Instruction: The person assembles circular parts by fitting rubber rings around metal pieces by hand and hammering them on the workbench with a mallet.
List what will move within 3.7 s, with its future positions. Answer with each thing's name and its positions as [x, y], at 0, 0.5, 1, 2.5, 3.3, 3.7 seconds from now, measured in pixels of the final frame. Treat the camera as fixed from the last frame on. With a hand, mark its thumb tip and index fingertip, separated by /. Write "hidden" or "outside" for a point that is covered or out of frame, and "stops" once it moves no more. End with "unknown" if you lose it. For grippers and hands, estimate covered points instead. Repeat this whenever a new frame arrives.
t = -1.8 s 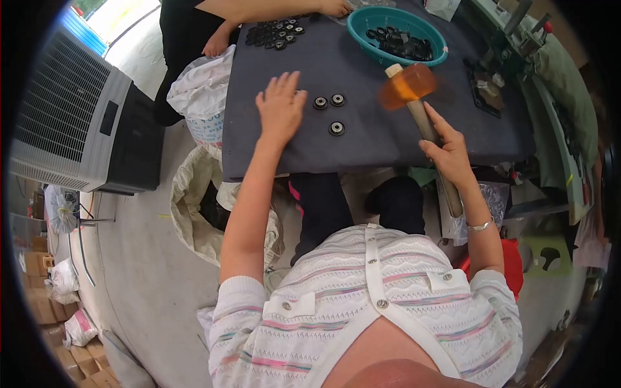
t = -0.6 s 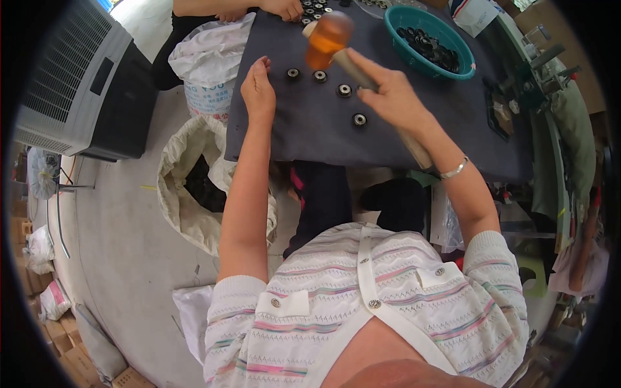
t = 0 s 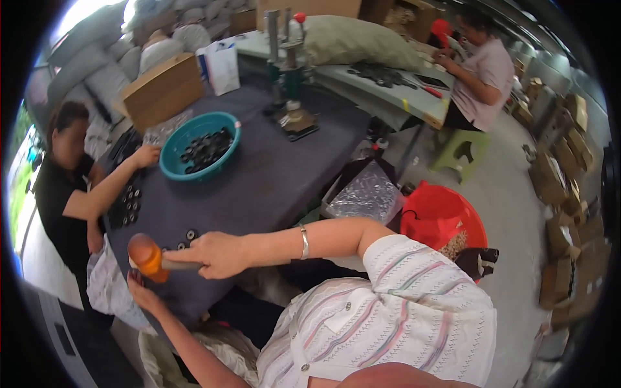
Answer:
orange mallet with wooden handle: [170, 261] [207, 250] [168, 250] hidden [308, 158] [308, 158]
left hand: [127, 282]/[128, 271] [124, 276]/[126, 265] [127, 274]/[130, 264] [157, 259]/[151, 261] [156, 265]/[153, 266] [155, 267]/[152, 266]
right hand: [205, 273]/[166, 254] [232, 262]/[195, 237] [192, 255]/[159, 235] [277, 162]/[271, 149] [226, 167]/[221, 155] [232, 171]/[237, 160]

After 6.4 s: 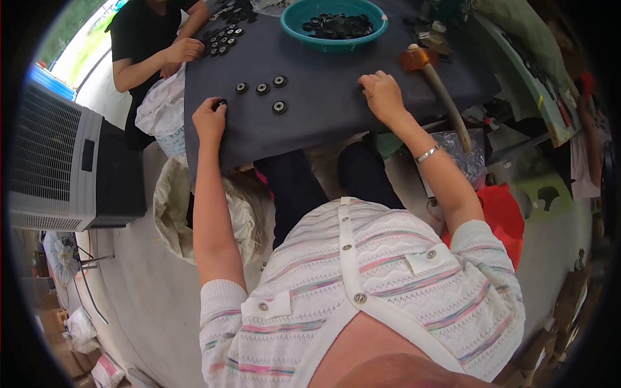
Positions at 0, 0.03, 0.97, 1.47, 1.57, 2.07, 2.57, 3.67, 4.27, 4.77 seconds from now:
black wheel with metal bearing: [221, 103] [222, 103] hidden hidden hidden hidden [311, 135] [313, 154] [320, 174] [254, 180]
black round cap: [363, 88] [363, 90] [264, 180] [266, 149] [274, 143] [246, 160] [325, 143] [316, 160] [322, 179] [255, 180]
left hand: [223, 104]/[219, 96] [224, 105]/[219, 97] [298, 143]/[297, 127] [278, 139]/[279, 133] [283, 137]/[290, 133] [271, 145]/[274, 136] [308, 140]/[315, 130] [321, 167]/[313, 152] [323, 187]/[320, 173] [250, 183]/[252, 175]
right hand: [369, 88]/[361, 83] [371, 89]/[363, 84] [274, 187]/[260, 175] [278, 163]/[268, 149] [286, 152]/[276, 137] [265, 168]/[257, 157] [334, 142]/[329, 131] [328, 160]/[317, 141] [328, 183]/[326, 171] [298, 162]/[289, 154]

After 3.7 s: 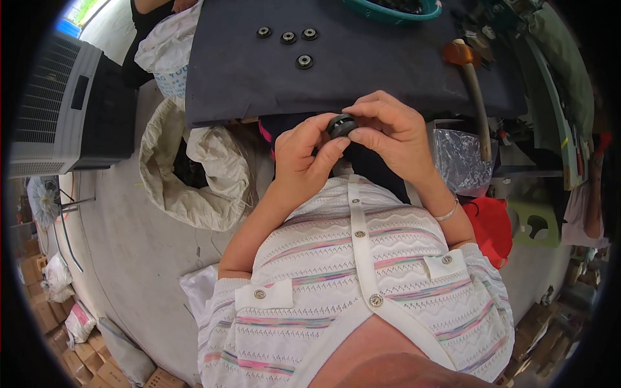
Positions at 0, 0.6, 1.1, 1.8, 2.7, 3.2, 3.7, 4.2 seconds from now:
black wheel with metal bearing: [340, 123] [349, 150] [261, 137] hidden hidden hidden hidden hidden
black wheel with metal bearing: [264, 32] [264, 32] [264, 32] [264, 32] [291, 55] [325, 98] [329, 125] [331, 158]
black round cap: [342, 130] [350, 156] [262, 138] hidden hidden hidden hidden hidden
black round cap: hidden hidden hidden hidden [334, 58] [333, 108] [331, 135] [334, 166]
left hand: [345, 140]/[340, 121] [350, 166]/[350, 149] [255, 140]/[259, 132] [236, 41]/[235, 31] [293, 60]/[290, 53] [316, 103]/[322, 93] [334, 143]/[324, 121] [340, 173]/[326, 158]
right hand: [355, 134]/[348, 109] [356, 163]/[356, 147] [320, 128]/[310, 116] outside [342, 59]/[334, 49] [344, 109]/[343, 97] [345, 137]/[337, 105] [340, 178]/[339, 147]

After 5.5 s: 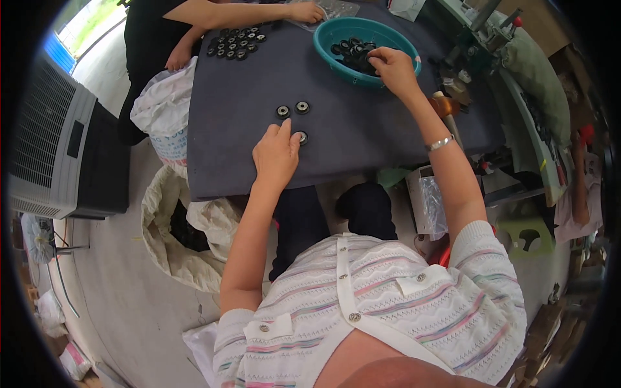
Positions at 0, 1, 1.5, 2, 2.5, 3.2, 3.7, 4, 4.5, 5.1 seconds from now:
black wheel with metal bearing: [301, 138] [302, 139] [299, 133] [293, 133] [322, 177] [336, 202] [339, 217] [333, 234] [312, 192] hidden
black round cap: hidden hidden hidden hidden [331, 184] [337, 203] [338, 220] [325, 234] [311, 191] hidden
left hand: [298, 138]/[291, 123] [305, 145]/[298, 141] [303, 136]/[296, 134] [296, 135]/[291, 130] [316, 179]/[322, 170] [333, 213]/[330, 193] [340, 225]/[336, 209] [329, 235]/[322, 223] [302, 196]/[308, 186] [220, 162]/[214, 152]
right hand: [368, 60]/[366, 56] [338, 40]/[338, 39] [350, 93]/[344, 93] [349, 133]/[340, 122] [340, 183]/[336, 172] [347, 207]/[346, 189] [348, 224]/[340, 205] [340, 238]/[339, 229] [327, 196]/[321, 189] [354, 128]/[349, 124]

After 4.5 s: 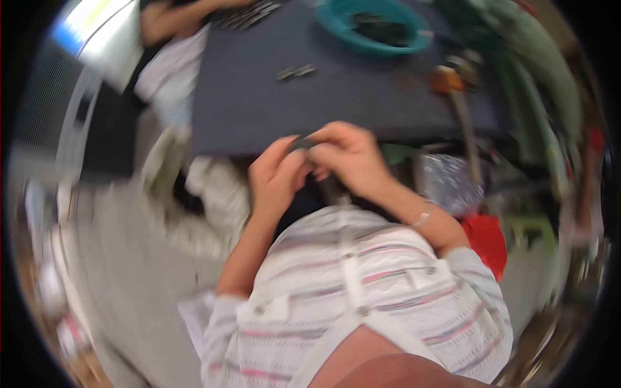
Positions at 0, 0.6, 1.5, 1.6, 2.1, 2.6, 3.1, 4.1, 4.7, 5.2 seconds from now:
black wheel with metal bearing: [286, 74] [286, 74] [285, 79] [287, 78] [281, 77] [314, 90] [344, 116] [295, 132] [345, 142] [359, 145]
black round cap: hidden hidden hidden hidden [354, 90] [372, 113] [349, 123] [297, 133] [340, 145] [352, 147]
left hand: [293, 150]/[301, 142] [218, 120]/[214, 110] [290, 85]/[285, 78] [291, 83]/[285, 78] [286, 77]/[286, 76] [311, 90]/[317, 89] [333, 118]/[347, 113] [294, 134]/[303, 129] [340, 143]/[344, 140] [352, 147]/[352, 142]
right hand: [318, 150]/[313, 144] [351, 88]/[346, 84] [365, 26]/[364, 24] [369, 23]/[368, 19] [359, 88]/[354, 82] [378, 113]/[375, 106] [357, 125]/[356, 115] [298, 56]/[291, 58] [350, 147]/[336, 134] [361, 152]/[353, 138]

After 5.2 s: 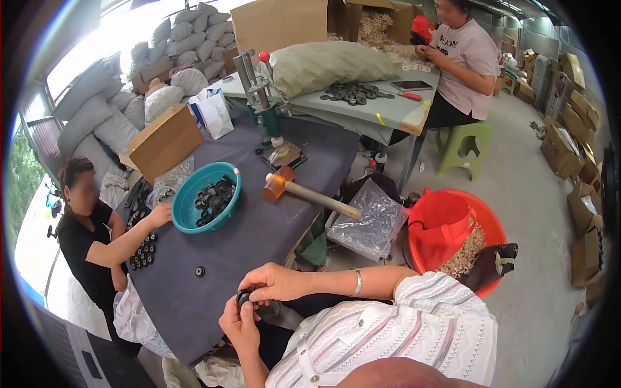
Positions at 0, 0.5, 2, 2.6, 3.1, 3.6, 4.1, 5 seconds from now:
black wheel with metal bearing: [244, 298] [238, 298] [236, 316] [228, 326] hidden hidden hidden hidden
black round cap: [246, 300] [243, 302] [238, 317] [232, 327] hidden hidden hidden hidden
left hand: [245, 300]/[247, 296] [247, 305]/[237, 297] [244, 323]/[241, 328] [236, 325]/[224, 325] [197, 368]/[200, 366] [184, 317]/[178, 311] [205, 274]/[196, 266] [211, 272]/[203, 275]
right hand: [252, 298]/[242, 295] [251, 298]/[235, 291] [246, 317]/[235, 315] [235, 323]/[221, 321] [242, 301]/[230, 298] [243, 280]/[234, 278] [248, 278]/[244, 276] [204, 219]/[202, 214]

